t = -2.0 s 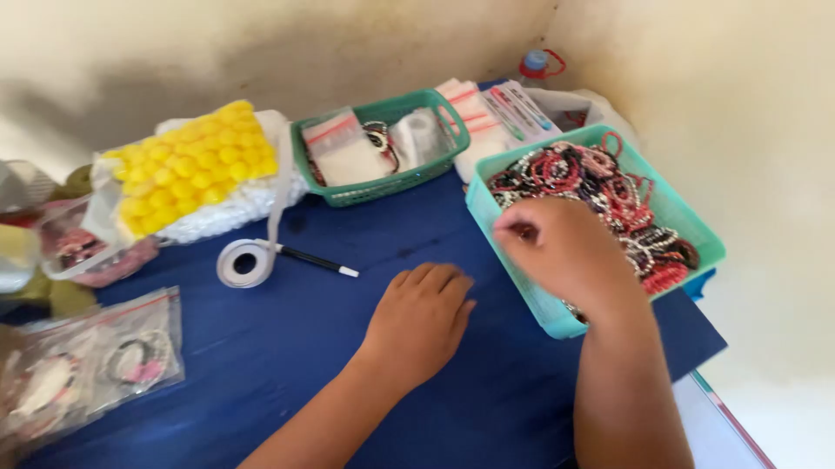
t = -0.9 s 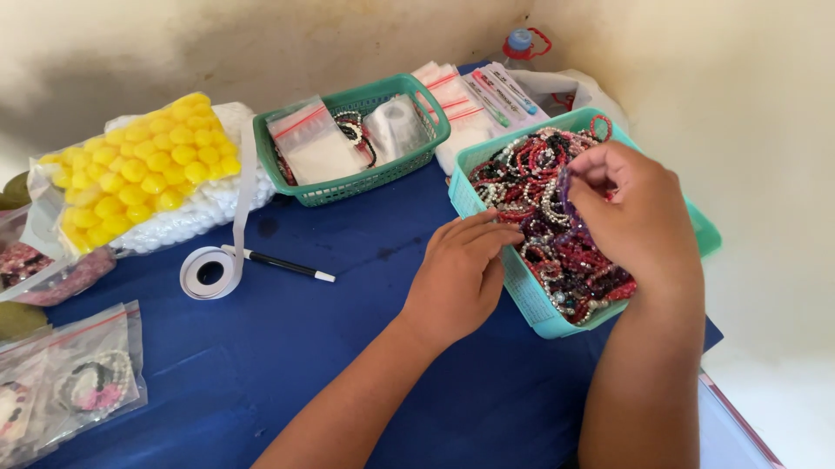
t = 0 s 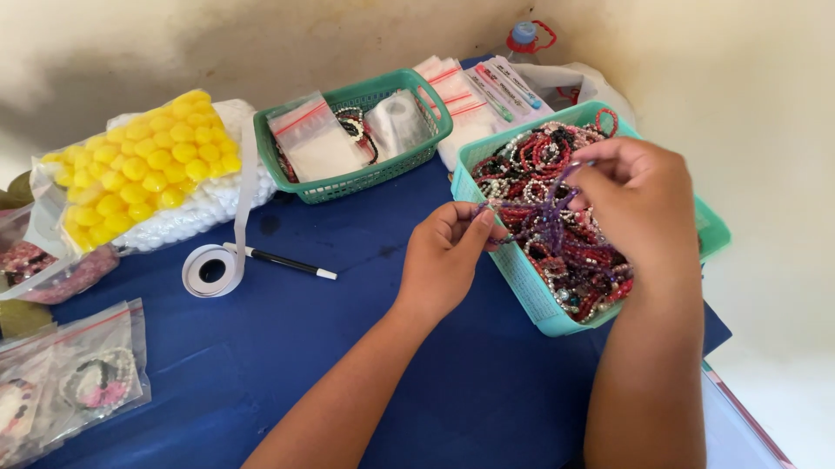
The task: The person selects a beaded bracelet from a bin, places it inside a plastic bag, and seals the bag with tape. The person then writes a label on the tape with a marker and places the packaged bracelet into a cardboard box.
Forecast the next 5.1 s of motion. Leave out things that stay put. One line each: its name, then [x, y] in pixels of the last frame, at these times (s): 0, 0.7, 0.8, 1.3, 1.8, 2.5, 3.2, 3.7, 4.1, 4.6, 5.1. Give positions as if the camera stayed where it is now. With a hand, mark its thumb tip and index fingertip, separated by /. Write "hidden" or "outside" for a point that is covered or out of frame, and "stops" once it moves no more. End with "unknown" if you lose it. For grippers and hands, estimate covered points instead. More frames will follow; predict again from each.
purple beaded bracelet: [541, 208] [521, 214] [521, 211] [544, 179] [518, 200] [260, 361] [275, 378] [276, 354] [265, 372] [274, 369] [272, 364]
left hand: [487, 216]/[493, 218] [505, 212]/[511, 193] [500, 204]/[509, 194] [480, 189]/[489, 190] [476, 196]/[476, 201] [234, 335]/[245, 323] [270, 377]/[285, 365] [255, 363]/[248, 355] [243, 368]/[222, 353] [251, 357]/[233, 341] [299, 230]/[281, 206]
right hand: [575, 173]/[574, 160] [534, 243]/[541, 232] [539, 222]/[544, 218] [599, 150]/[597, 143] [550, 177]/[550, 175] [314, 385]/[282, 372] [286, 362]/[271, 332] [300, 347]/[293, 320] [284, 360]/[282, 331] [291, 353]/[291, 333] [324, 149]/[337, 140]

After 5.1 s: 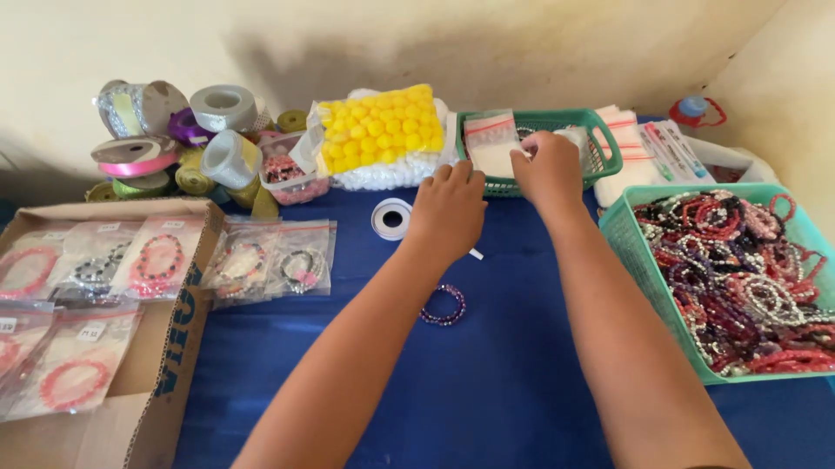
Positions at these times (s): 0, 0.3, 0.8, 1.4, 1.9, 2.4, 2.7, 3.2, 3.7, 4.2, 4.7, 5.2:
small clear zip bag: hidden hidden [525, 126] [428, 282] [388, 329] [391, 347] [405, 312] [397, 314] [385, 307] [388, 307] [395, 307] [403, 309]
left hand: [484, 208]/[477, 185] [485, 198]/[476, 181] [468, 190]/[460, 184] [423, 272]/[430, 272] [398, 301]/[384, 310] [403, 324]/[399, 313] [421, 346]/[406, 275] [416, 350]/[409, 293] [404, 338]/[397, 279] [403, 335]/[401, 269] [412, 335]/[410, 267] [423, 343]/[419, 269]
right hand: [513, 152]/[525, 148] [510, 170]/[530, 168] [529, 127]/[528, 132] [476, 265]/[466, 259] [453, 304]/[451, 278] [428, 364]/[412, 318] [425, 331]/[415, 315] [419, 336]/[404, 319] [425, 340]/[416, 292] [438, 318]/[430, 279] [441, 325]/[429, 285] [445, 327]/[434, 270]

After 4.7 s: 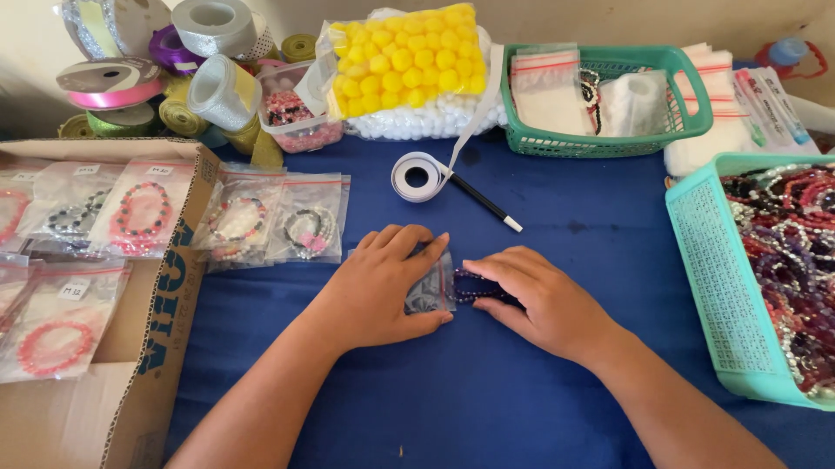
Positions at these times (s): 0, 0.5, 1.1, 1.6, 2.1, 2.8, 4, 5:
purple beaded bracelet: [472, 285] [461, 287] [445, 291] [454, 291] [467, 292] [468, 350] [471, 351] [483, 356]
small clear zip bag: [425, 284] [435, 288] [440, 288] [449, 295] [465, 291] [468, 331] [470, 333] [482, 345]
left hand: [444, 318]/[444, 239] [456, 327]/[455, 242] [461, 324]/[458, 238] [457, 276]/[449, 233] [454, 273]/[453, 256] [462, 284]/[463, 291] [444, 280]/[446, 289] [467, 291]/[463, 295]
right hand: [477, 308]/[466, 262] [483, 311]/[475, 246] [486, 291]/[472, 247] [487, 272]/[487, 234] [499, 261]/[493, 249] [489, 284]/[481, 272] [488, 289]/[492, 291] [481, 299]/[482, 295]

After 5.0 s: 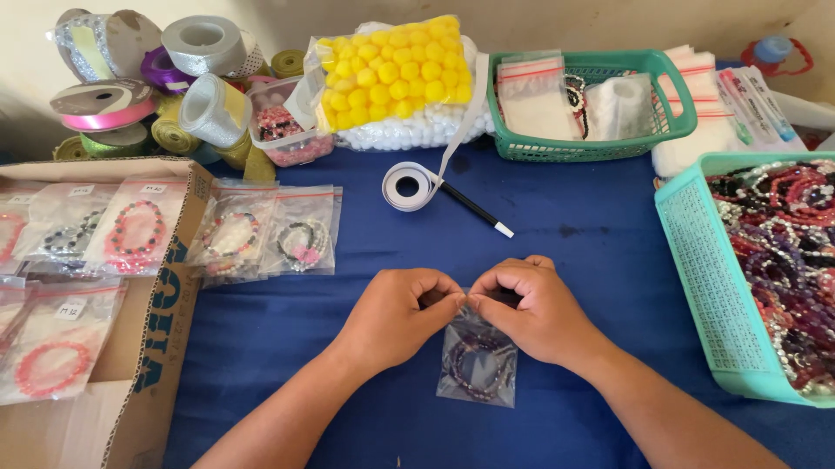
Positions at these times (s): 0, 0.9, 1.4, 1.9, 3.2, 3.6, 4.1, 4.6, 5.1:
purple beaded bracelet: [478, 363] [426, 321] [454, 333] [473, 327] [465, 323] stops
small clear zip bag: [478, 353] [429, 304] [454, 314] [475, 318] [465, 306] stops
black marker with white end: [472, 206] [472, 206] [472, 206] [472, 206] [492, 185] hidden hidden hidden hidden
white marker cap: [436, 180] [436, 180] [436, 180] [436, 180] [471, 174] [464, 172] stops
left hand: [460, 299]/[457, 304] [399, 264]/[402, 267] [434, 272]/[430, 242] [484, 332]/[469, 263] [429, 200]/[430, 194] [426, 204]/[432, 197] [437, 210]/[430, 200] stops
right hand: [474, 307]/[476, 303] [512, 262]/[513, 263] [470, 316]/[469, 292] [481, 303]/[474, 283] [492, 198]/[491, 178] [455, 205]/[458, 196] [462, 209]/[461, 202] [463, 211]/[460, 203] [459, 201]/[472, 192]

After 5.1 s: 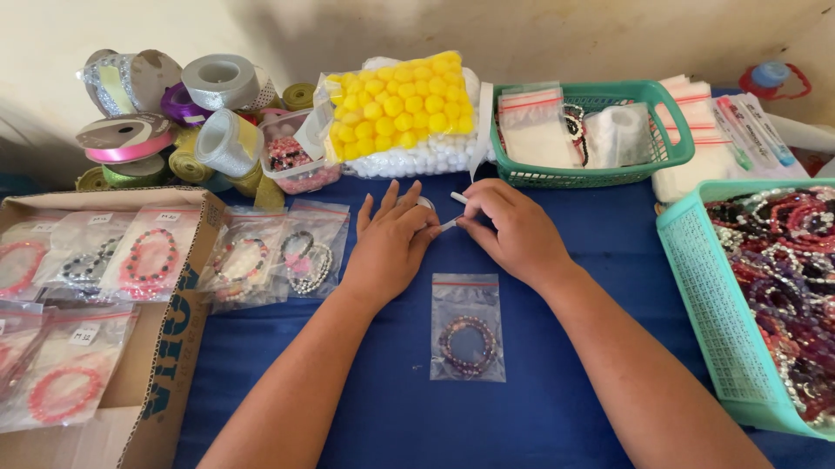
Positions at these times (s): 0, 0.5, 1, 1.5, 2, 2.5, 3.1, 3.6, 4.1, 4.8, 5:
purple beaded bracelet: [467, 344] [467, 344] [467, 344] [467, 344] [467, 344] [467, 344] [467, 344] [484, 338] stops
small clear zip bag: [467, 327] [467, 327] [467, 327] [467, 327] [467, 327] [467, 327] [472, 328] [485, 327] [479, 323] stops
black marker with white end: hidden [477, 202] [501, 219] [501, 219] [501, 219] [501, 219] [510, 221] [523, 227] [538, 241] [529, 277] [530, 279]
white marker cap: [459, 198] [460, 197] [455, 199] [455, 199] [455, 199] [455, 199] [464, 206] [482, 207] [480, 261] [459, 298] [460, 301]
small white label sticker: hidden hidden hidden hidden [453, 230] [471, 289] [472, 301] [467, 298] stops
left hand: [437, 230]/[432, 223] [436, 233]/[432, 226] [435, 238]/[437, 199] [437, 240]/[452, 201] [442, 243]/[443, 196] [450, 265]/[418, 182] [471, 305]/[428, 190] [482, 351]/[483, 294] [464, 311]/[436, 243] [468, 307]/[459, 297] [461, 303]/[459, 302]
right hand: [461, 225]/[473, 216] [454, 229]/[460, 220] [456, 232]/[462, 225] [459, 234]/[462, 224] [463, 237]/[472, 235] [482, 292]/[487, 288] [501, 242]/[522, 234] [527, 241]/[538, 238] [555, 232]/[552, 228] [507, 282]/[501, 287] [507, 284]/[501, 289]

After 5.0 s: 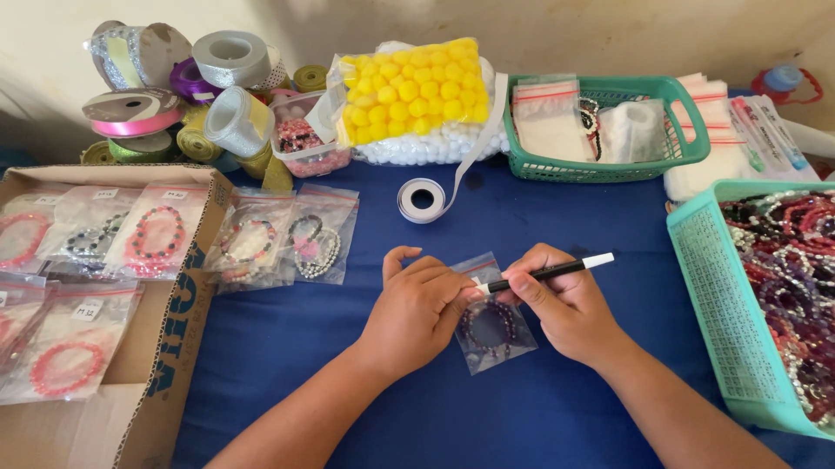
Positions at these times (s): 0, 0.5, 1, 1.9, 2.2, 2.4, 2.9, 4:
black marker with white end: [543, 274] [566, 252] [555, 281] [540, 293] stops
white marker cap: [475, 292] [432, 259] [451, 278] [444, 269] stops
left hand: [473, 295]/[471, 294] [431, 260]/[432, 268] [468, 310]/[438, 297] [465, 299]/[433, 288] stops
right hand: [518, 278]/[511, 283] [549, 244]/[522, 237] [499, 282]/[492, 277] [487, 302]/[485, 299] [485, 305]/[483, 300] [482, 305]/[482, 300] [486, 301]/[485, 299] [486, 300]/[484, 298]

